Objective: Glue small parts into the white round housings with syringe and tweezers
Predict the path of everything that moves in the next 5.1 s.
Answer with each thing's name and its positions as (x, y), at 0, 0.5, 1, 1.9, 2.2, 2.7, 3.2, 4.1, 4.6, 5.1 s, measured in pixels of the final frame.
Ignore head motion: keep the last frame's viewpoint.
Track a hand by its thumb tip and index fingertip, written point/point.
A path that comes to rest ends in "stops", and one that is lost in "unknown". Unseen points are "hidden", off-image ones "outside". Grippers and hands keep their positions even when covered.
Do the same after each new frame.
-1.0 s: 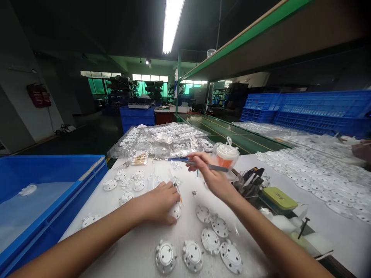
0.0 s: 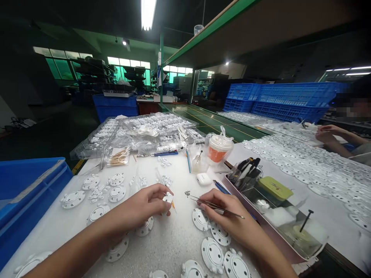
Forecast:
metal tweezers: (216, 206) (212, 208) (210, 208) (199, 169) (178, 172) (178, 172) (178, 169) (178, 172) (179, 166) (178, 167)
clear syringe with orange tip: (161, 180) (161, 180) (161, 180) (161, 180) (161, 180) (161, 180) (161, 180) (161, 180) (161, 180) (154, 182)
white round housing: (168, 199) (166, 200) (170, 208) (169, 213) (164, 221) (160, 219) stops
white round housing: (158, 275) (158, 275) (158, 275) (158, 275) (158, 275) (158, 275) outside outside outside outside
left hand: (170, 201)/(172, 195) (171, 191)/(171, 192) (176, 222)/(175, 202) (177, 225)/(174, 206) (164, 232)/(171, 215) outside/(167, 274) outside/(159, 273) outside outside outside/(169, 262)
right hand: (202, 201)/(200, 202) (200, 204)/(197, 204) (198, 204)/(195, 201) (188, 175)/(188, 179) (177, 171)/(179, 175) (181, 170)/(191, 166) (168, 202)/(163, 201) (187, 171)/(193, 158) (170, 188)/(170, 184) (163, 195)/(158, 185)

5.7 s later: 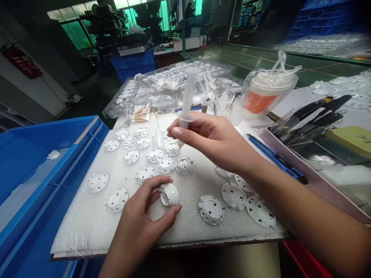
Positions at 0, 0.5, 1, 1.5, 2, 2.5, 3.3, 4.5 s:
clear syringe with orange tip: (186, 112) (189, 137) (188, 140) (189, 140) (186, 143) (185, 144) (184, 145) (187, 127)
left hand: (174, 201)/(170, 182) (179, 199)/(175, 184) (180, 200)/(177, 184) (175, 198)/(171, 184) (178, 203)/(174, 187) (177, 203)/(174, 187) (177, 203)/(175, 188) (172, 198)/(167, 184)
right hand: (173, 130)/(174, 133) (223, 93)/(200, 133) (211, 109)/(203, 143) (215, 106)/(206, 142) (210, 111)/(201, 147) (207, 111)/(200, 148) (205, 110)/(201, 148) (218, 88)/(198, 133)

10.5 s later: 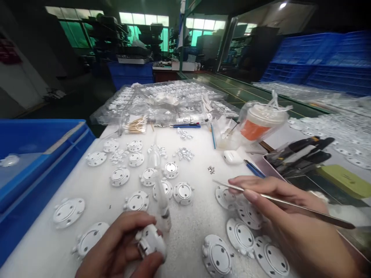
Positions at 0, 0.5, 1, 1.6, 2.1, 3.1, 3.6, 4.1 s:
metal tweezers: (284, 204) (216, 225) (215, 225) (216, 226) (216, 224) (224, 215) (216, 240) (223, 246)
white round housing: hidden (162, 255) (163, 255) (162, 254) (164, 255) (164, 255) (167, 256) (169, 257)
right hand: (237, 190)/(236, 193) (198, 223)/(207, 237) (195, 224)/(201, 232) (195, 224)/(203, 233) (196, 221)/(206, 231) (206, 204)/(214, 219) (183, 251)/(180, 237) (185, 248)/(184, 240)

